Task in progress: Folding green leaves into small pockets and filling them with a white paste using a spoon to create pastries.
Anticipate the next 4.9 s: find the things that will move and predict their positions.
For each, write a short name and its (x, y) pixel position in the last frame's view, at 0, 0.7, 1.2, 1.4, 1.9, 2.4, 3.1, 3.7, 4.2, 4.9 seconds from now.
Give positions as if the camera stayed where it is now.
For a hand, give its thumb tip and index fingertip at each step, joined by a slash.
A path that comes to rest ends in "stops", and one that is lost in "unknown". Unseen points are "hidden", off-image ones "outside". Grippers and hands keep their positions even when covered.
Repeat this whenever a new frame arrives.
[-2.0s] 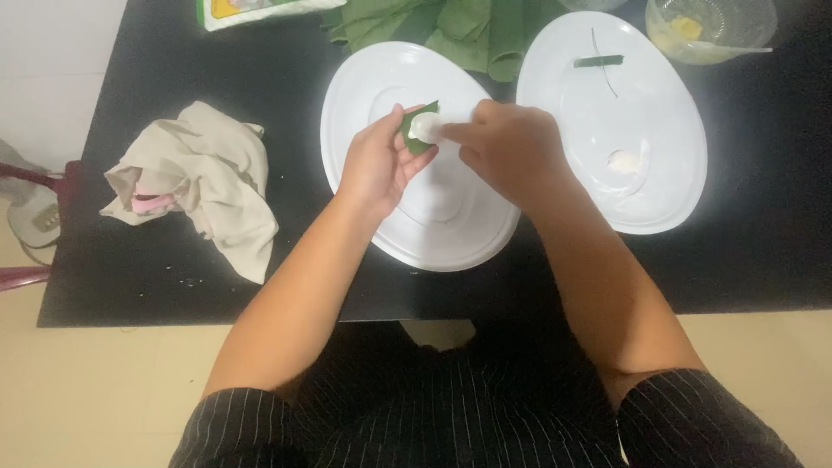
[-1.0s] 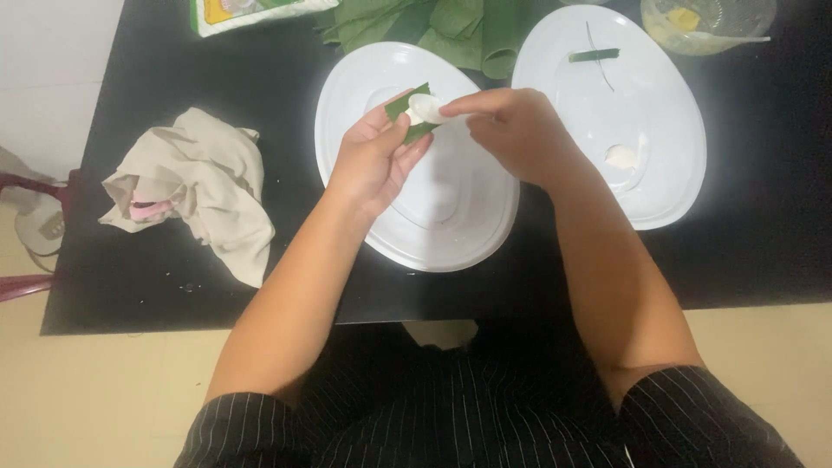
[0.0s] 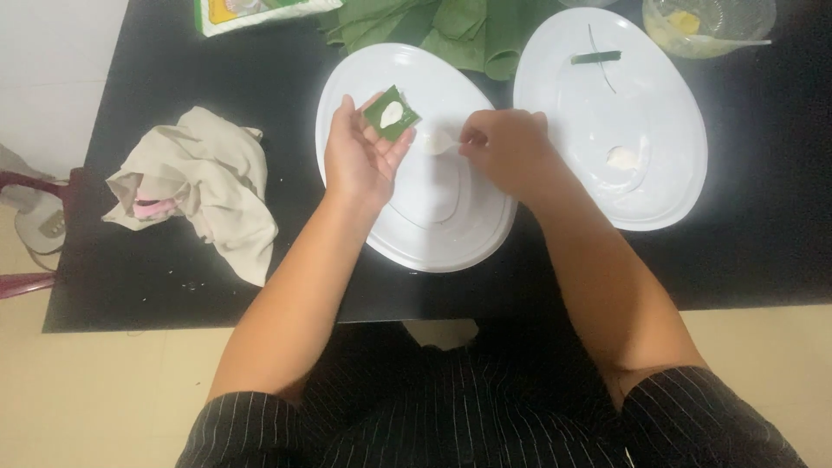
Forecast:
small green leaf wrapper with white paste: (391, 114) (398, 115) (404, 123) (404, 124) (404, 126) (403, 126) (416, 118) stops
white plastic spoon with yellow filling: (731, 43) (731, 43) (740, 33) (735, 26) (744, 17) (742, 13) (498, 61) (479, 97) (483, 93) (477, 101)
left hand: (344, 96)/(385, 94) (352, 93)/(391, 98) (355, 105)/(401, 106) (356, 102)/(397, 106) (356, 103)/(397, 106) (355, 103)/(396, 106) (358, 99)/(411, 100) (351, 94)/(408, 97) (350, 94)/(409, 99) (364, 100)/(406, 104)
right hand: (470, 149)/(465, 141) (521, 79)/(552, 65) (728, 56)/(746, 35) (731, 30)/(733, 24) (761, 24)/(744, 17) (773, 20)/(764, 10) (546, 56)/(538, 39) (525, 81)/(513, 83) (528, 78)/(519, 86) (513, 79)/(502, 89)

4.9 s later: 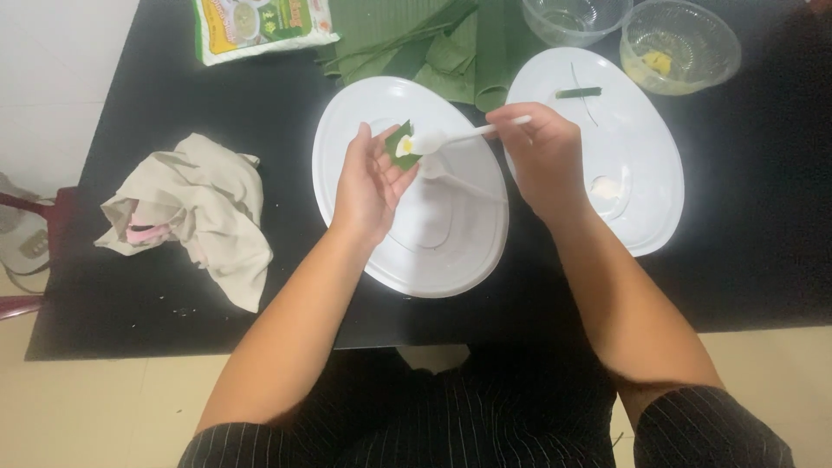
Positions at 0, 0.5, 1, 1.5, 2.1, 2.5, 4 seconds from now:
small green leaf wrapper with white paste: (404, 146) (408, 146) (406, 146) (410, 149) (416, 155) (414, 153) (443, 186)
white plastic spoon with yellow filling: (468, 134) (472, 131) (476, 127) (499, 108) (752, 61) (707, 73) (699, 80)
left hand: (360, 130)/(399, 133) (365, 129)/(404, 128) (384, 156)/(397, 141) (391, 155)/(404, 137) (393, 149)/(412, 144) (391, 146)/(409, 144) (426, 189)/(445, 161)
right hand: (501, 114)/(491, 123) (509, 115)/(499, 118) (508, 122)/(502, 121) (546, 94)/(531, 95) (776, 69)/(763, 61) (731, 71)/(748, 63) (468, 183)/(460, 174)

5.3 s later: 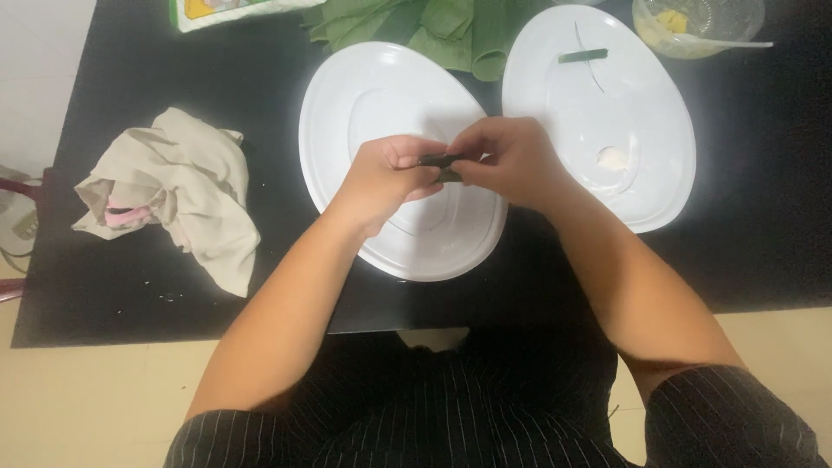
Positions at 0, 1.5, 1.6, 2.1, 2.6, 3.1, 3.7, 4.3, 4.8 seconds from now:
small green leaf wrapper with white paste: (439, 166) (433, 167) (434, 165) (431, 149) (438, 157) (431, 142) (354, 77) (351, 72) (367, 75)
left hand: (441, 171)/(446, 145) (430, 167)/(441, 152) (430, 168)/(441, 153) (428, 157)/(428, 130) (434, 155)/(434, 147) (433, 148)/(427, 134) (356, 91)/(358, 88) (352, 85)/(360, 86) (367, 92)/(377, 95)
right hand: (457, 168)/(451, 151) (449, 167)/(442, 158) (450, 163)/(442, 158) (447, 158)/(442, 144) (454, 153)/(446, 143) (440, 148)/(440, 134) (395, 11)/(389, 10) outside/(403, 3) outside

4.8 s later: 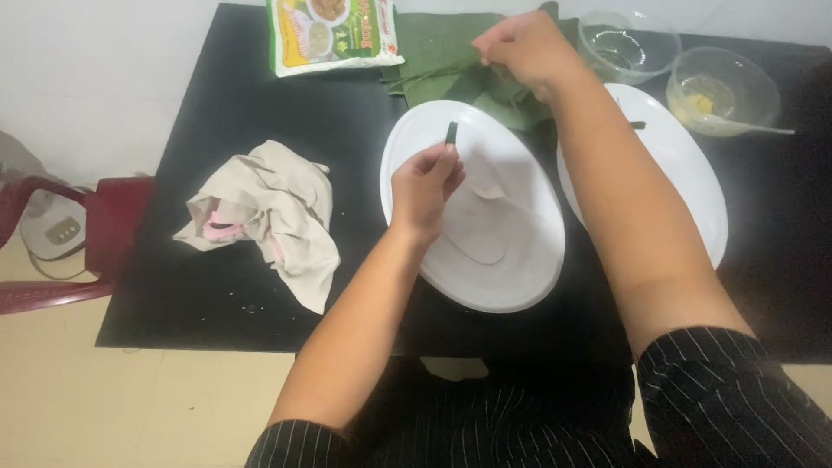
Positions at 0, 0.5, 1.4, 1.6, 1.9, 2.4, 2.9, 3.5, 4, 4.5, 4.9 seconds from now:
small green leaf wrapper with white paste: (451, 135) (502, 164) (480, 152) (490, 167) (479, 169) (481, 161) (480, 166) hidden hidden (469, 226) (473, 226)
thin green leaf tying strip: (473, 62) (494, 169) (467, 156) (483, 173) (489, 179) (481, 167) (480, 168) (469, 166) (470, 195) (481, 193) (481, 198)
left hand: (450, 149)/(456, 152) (500, 178)/(502, 162) (471, 160)/(473, 154) (477, 171)/(481, 171) (474, 161)/(477, 159) (473, 161)/(472, 160) (476, 163)/(477, 163) (472, 174)/(467, 176) (451, 208)/(445, 208) (477, 204)/(469, 203) (473, 206)/(471, 205)
right hand: (494, 59)/(483, 61) (498, 165)/(502, 175) (510, 164)/(505, 147) (535, 145)/(531, 136) (490, 193)/(502, 174) (514, 171)/(503, 172) (517, 175)/(513, 176) (484, 178)/(482, 176) (474, 202)/(473, 204) (485, 202)/(485, 202) (486, 204)/(490, 201)

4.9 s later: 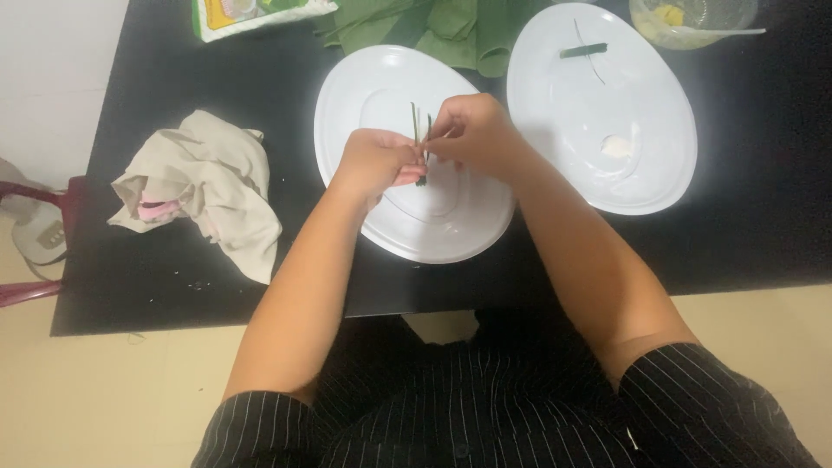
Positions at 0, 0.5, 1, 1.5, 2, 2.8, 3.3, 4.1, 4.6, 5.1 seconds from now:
small green leaf wrapper with white paste: (421, 175) (421, 177) (420, 178) (421, 176) (421, 172) (423, 170) (424, 166) (424, 165) (422, 132) (420, 105)
thin green leaf tying strip: (424, 143) (423, 144) (415, 140) (419, 148) (415, 141) (419, 141) (426, 156) (415, 154) (414, 126) (407, 103)
left hand: (417, 153)/(418, 153) (425, 157)/(424, 155) (422, 145)/(422, 157) (418, 144)/(420, 156) (418, 142)/(419, 156) (415, 148)/(417, 154) (415, 148)/(414, 152) (396, 138)/(399, 141) (381, 114)/(386, 122) (378, 90)/(381, 105)
right hand: (429, 149)/(433, 145) (424, 156)/(424, 129) (427, 156)/(429, 150) (434, 157)/(424, 151) (424, 153)/(420, 138) (428, 153)/(423, 147) (444, 155)/(439, 143) (449, 168)/(438, 164) (455, 129)/(453, 122) (451, 94)/(435, 91)

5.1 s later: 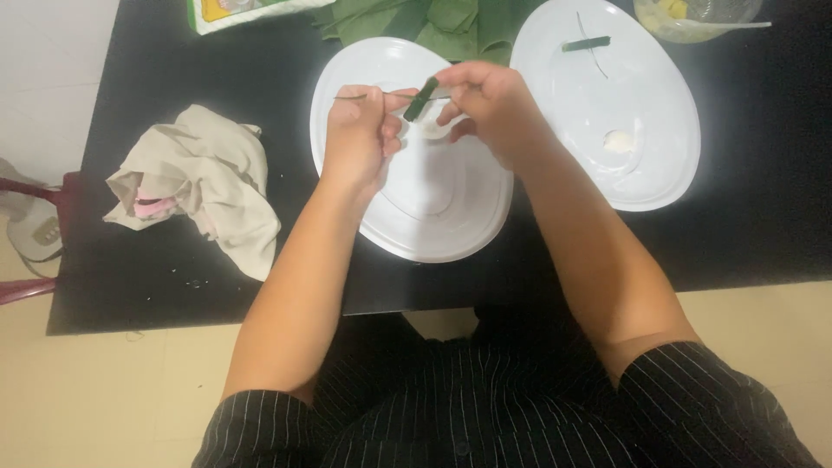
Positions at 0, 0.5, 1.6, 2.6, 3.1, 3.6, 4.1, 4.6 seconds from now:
small green leaf wrapper with white paste: (420, 99) (415, 96) (435, 135) (430, 175) (430, 176) (430, 174) (427, 170) (427, 164)
thin green leaf tying strip: (407, 96) (401, 96) (396, 104) (427, 137) (433, 149) (427, 139) (421, 137) (416, 135)
left hand: (377, 83)/(380, 99) (370, 85)/(400, 99) (409, 96)/(402, 107) (430, 152)/(427, 151) (431, 153)/(430, 158) (426, 154)/(419, 174) (423, 143)/(422, 153) (423, 140)/(419, 153)
right hand: (452, 88)/(435, 85) (456, 97)/(436, 92) (434, 122)/(444, 132) (434, 157)/(437, 151) (426, 148)/(442, 148) (413, 146)/(433, 148) (438, 149)/(439, 155) (431, 133)/(437, 138)

